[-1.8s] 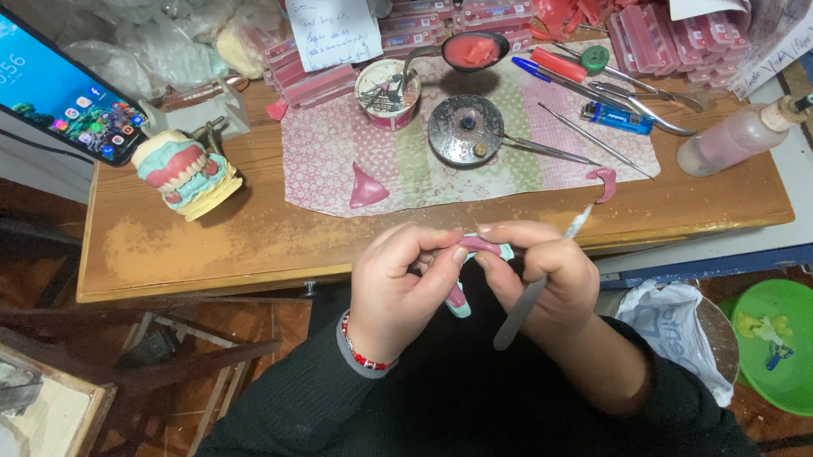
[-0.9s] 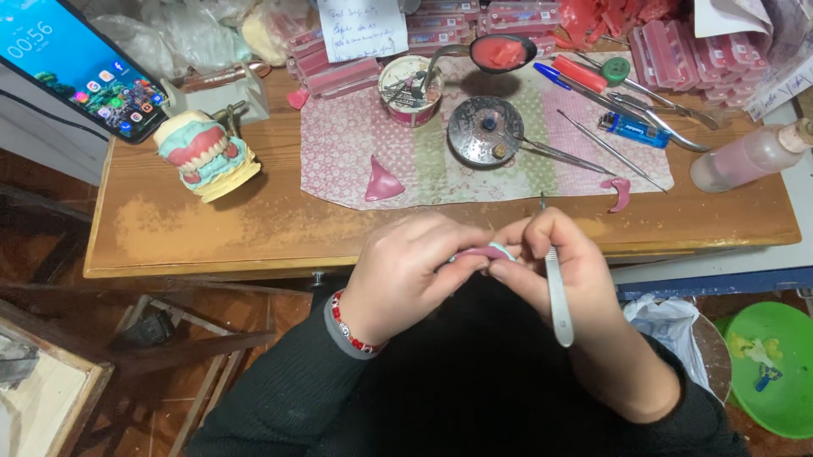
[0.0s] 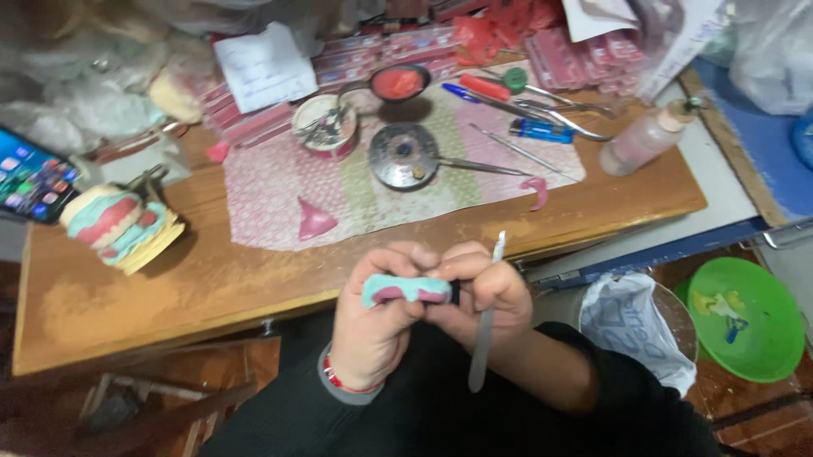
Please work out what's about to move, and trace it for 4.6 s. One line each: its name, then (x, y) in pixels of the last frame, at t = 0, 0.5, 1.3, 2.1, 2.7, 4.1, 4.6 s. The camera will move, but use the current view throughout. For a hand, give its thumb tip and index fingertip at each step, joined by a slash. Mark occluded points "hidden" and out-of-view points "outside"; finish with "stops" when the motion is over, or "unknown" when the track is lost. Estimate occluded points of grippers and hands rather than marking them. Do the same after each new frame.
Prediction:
teal dental cast with pink wax: (406, 291) (392, 261) (348, 244) (364, 247) (367, 249) (332, 270) (330, 271)
metal scalpel: (486, 317) (656, 178) (447, 304) (642, 205) (622, 273) (460, 307) (455, 313)
plastic alcohol torch bottle: (645, 138) (649, 139) (392, 281) (625, 157) (600, 165) stops
left hand: (421, 306)/(410, 274) (396, 268)/(384, 227) (293, 225)/(338, 186) (362, 262)/(358, 202) (374, 272)/(364, 216) (352, 297)/(324, 239) (344, 294)/(327, 237)
right hand: (435, 302)/(485, 295) (624, 162)/(678, 168) (396, 315)/(429, 286) (601, 177)/(650, 186) (650, 266)/(586, 220) (405, 304)/(424, 290) (402, 308)/(418, 295)

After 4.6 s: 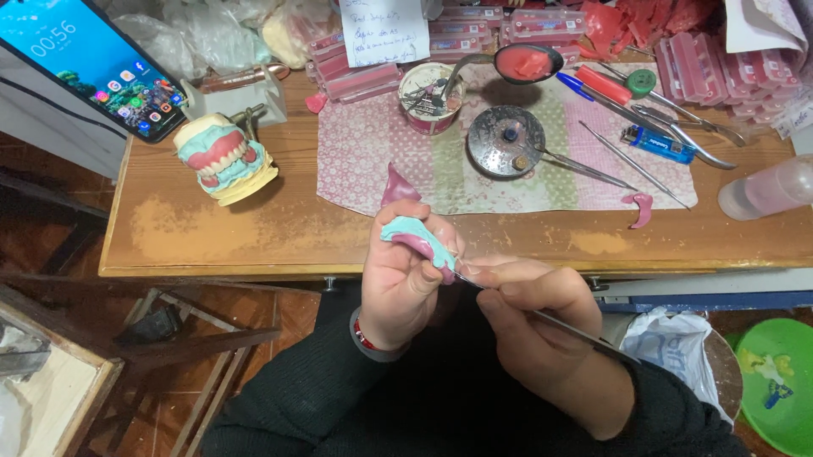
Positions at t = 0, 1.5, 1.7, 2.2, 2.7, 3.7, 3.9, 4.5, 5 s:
teal dental cast with pink wax: (420, 244) (447, 251) (447, 249) (466, 252) (480, 287) (488, 291) (492, 288) (495, 294) (524, 305)
metal scalpel: (549, 319) (557, 317) (521, 328) (710, 349) (738, 364) (575, 345) (574, 345) (581, 356) (626, 356)
left hand: (434, 272)/(421, 208) (428, 263)/(453, 189) (436, 255)/(453, 189) (455, 238)/(462, 199) (470, 269)/(469, 238) (489, 319)/(485, 265) (492, 315)/(489, 261) (485, 323)/(477, 280) (491, 329)/(495, 281)
right hand: (486, 299)/(512, 291) (510, 264)/(518, 250) (459, 282)/(500, 296) (662, 289)/(707, 315) (673, 311)/(721, 333) (504, 304)/(558, 318) (505, 304)/(557, 319) (513, 317)/(564, 326) (551, 314)/(607, 322)

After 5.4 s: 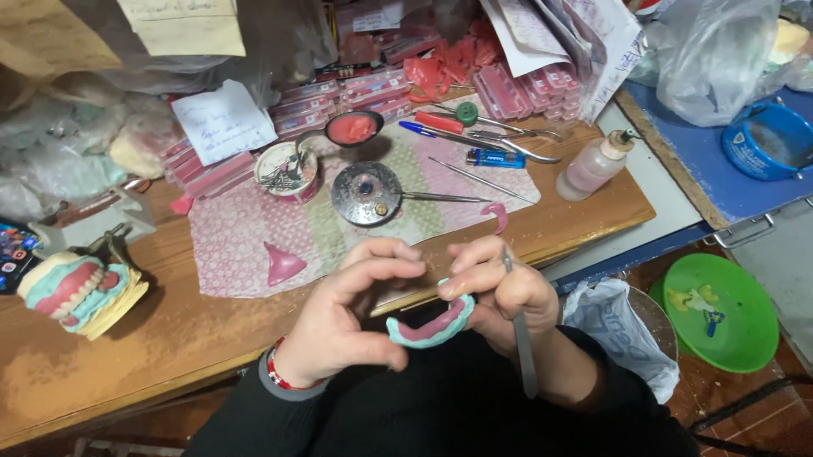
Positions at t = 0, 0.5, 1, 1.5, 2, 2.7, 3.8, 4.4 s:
teal dental cast with pink wax: (432, 328) (393, 262) (285, 274) (276, 284) (266, 279) (276, 278) (356, 315) (366, 326)
metal scalpel: (521, 325) (578, 260) (583, 224) (463, 237) (404, 332) (411, 326) (451, 340) (457, 343)
plastic alcohol torch bottle: (594, 165) (594, 165) (565, 177) (417, 227) (354, 300) (363, 291) (579, 175) (579, 175)
left hand: (407, 359)/(417, 272) (355, 270)/(377, 261) (255, 293)/(264, 278) (275, 307)/(256, 286) (249, 300)/(233, 272) (258, 298)/(241, 274) (321, 330)/(326, 301) (371, 360)/(347, 307)
right hand: (466, 322)/(498, 305) (539, 211)/(584, 228) (544, 202)/(589, 197) (417, 235)/(440, 225) (352, 339)/(384, 306) (359, 324)/(396, 302) (393, 349)/(433, 310) (389, 334)/(430, 320)

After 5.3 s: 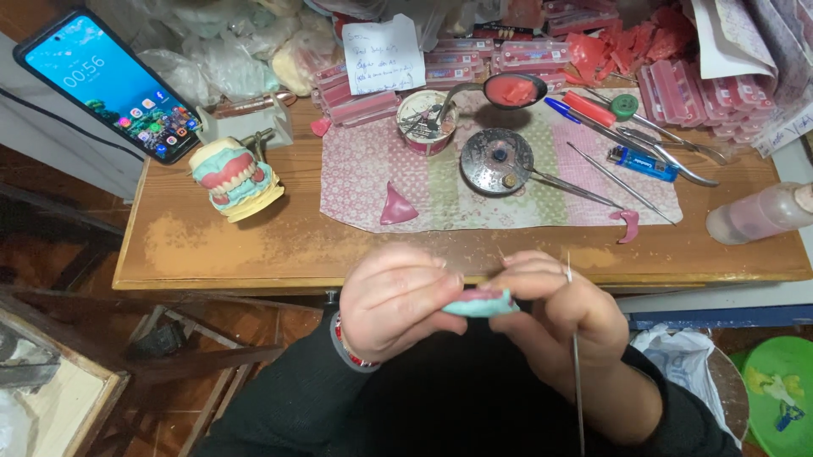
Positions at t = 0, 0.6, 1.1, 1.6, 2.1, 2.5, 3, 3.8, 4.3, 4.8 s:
teal dental cast with pink wax: (480, 302) (444, 289) (356, 241) (451, 223) (442, 217) (423, 216) stops
metal scalpel: (575, 349) (506, 326) (408, 229) (531, 259) (672, 293) hidden hidden (683, 194) (681, 273) (527, 320)
triangular pink wax piece: hidden (386, 204) (402, 196) (667, 319) (608, 247) (620, 40) hidden hidden hidden hidden
curved pink wax strip: (629, 225) (629, 225) (629, 225) (629, 225) (629, 225) hidden hidden hidden (643, 227) (480, 273)
left hand: (468, 329)/(459, 284) (423, 319)/(426, 288) (343, 279)/(333, 245) (432, 248)/(434, 222) (422, 239)/(426, 208) (419, 244)/(417, 209) (412, 251)/(418, 211) (417, 241)/(417, 210) (420, 239)/(418, 217) (468, 282)/(465, 273)
right hand: (496, 310)/(547, 311) (467, 320)/(483, 318) (398, 219)/(414, 203) (673, 333)/(704, 351) (623, 246)/(665, 258) (640, 41)/(647, 37) outside (674, 154)/(695, 166) (644, 233)/(685, 251) (489, 280)/(520, 297)

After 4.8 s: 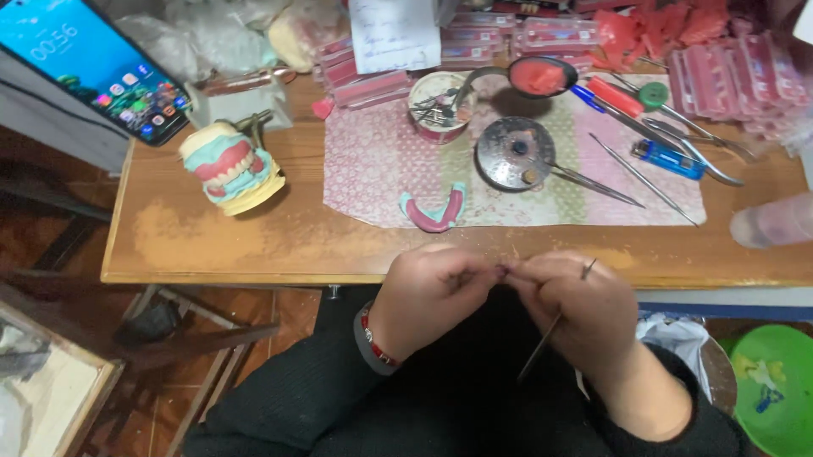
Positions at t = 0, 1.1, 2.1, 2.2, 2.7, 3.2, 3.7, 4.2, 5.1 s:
metal scalpel: (554, 324) (511, 302) (711, 397) (726, 404) (590, 369) (555, 300) (527, 296) (515, 305) (543, 299)
curved pink wax strip: (503, 270) (472, 255) (507, 280) (512, 284) (520, 310) (477, 264) (464, 257) (463, 265) (471, 257)
left hand: (491, 280)/(488, 270) (458, 259)/(454, 254) (489, 281)/(501, 274) (491, 282)/(506, 274) (507, 312)/(493, 304) (464, 276)/(462, 262) (456, 256)/(450, 254) (456, 264)/(451, 264) (461, 260)/(452, 257)
right hand: (513, 278)/(548, 299) (473, 260)/(508, 276) (662, 324)/(701, 337) (710, 362)/(735, 376) (539, 328)/(593, 337) (495, 266)/(541, 272) (471, 260)/(516, 265) (469, 262)/(513, 278) (485, 259)/(528, 261)

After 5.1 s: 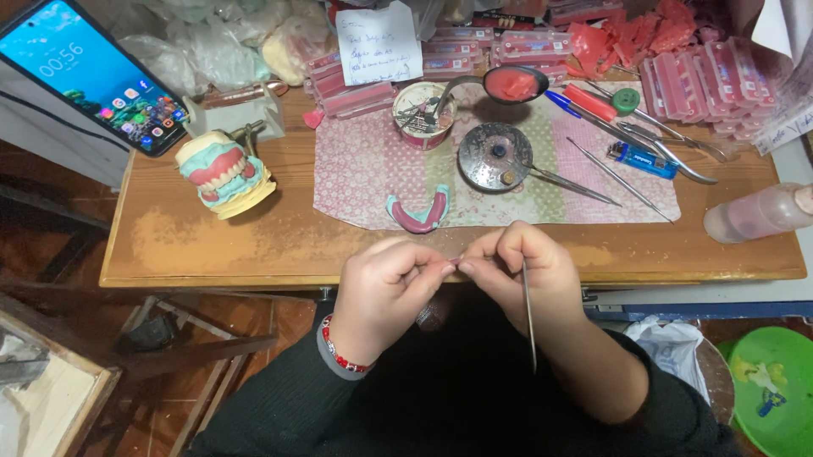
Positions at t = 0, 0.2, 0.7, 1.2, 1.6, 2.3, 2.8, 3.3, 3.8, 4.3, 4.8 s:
teal dental cast with pink wax: (419, 218) (419, 218) (419, 218) (429, 216) (430, 216) (435, 214) (438, 212) (441, 210) stops
metal scalpel: (527, 302) (562, 249) (574, 161) (509, 239) (485, 240) (485, 237) (535, 259) (564, 236) (569, 240) (532, 264) (476, 261)
curved pink wax strip: (456, 261) (487, 198) (509, 147) (449, 214) (424, 226) (430, 223) (485, 210) (497, 144) (498, 142) (468, 183) (438, 225)
left hand: (447, 265)/(438, 262) (436, 251)/(434, 231) (427, 242)/(405, 169) (419, 238)/(414, 195) (421, 239)/(411, 219) (426, 238)/(417, 220) (474, 221)/(465, 209) (493, 153)/(476, 152) (496, 147)/(482, 144) (428, 208)/(415, 207) (427, 228)/(421, 231)
right hand: (471, 265)/(512, 265) (501, 198)/(541, 200) (526, 145)/(563, 141) (466, 205)/(502, 202) (442, 214)/(477, 214) (450, 212)/(482, 212) (500, 209)/(535, 218) (535, 188)/(565, 203) (535, 191)/(560, 207) (500, 214)/(535, 227) (450, 248)/(470, 242)

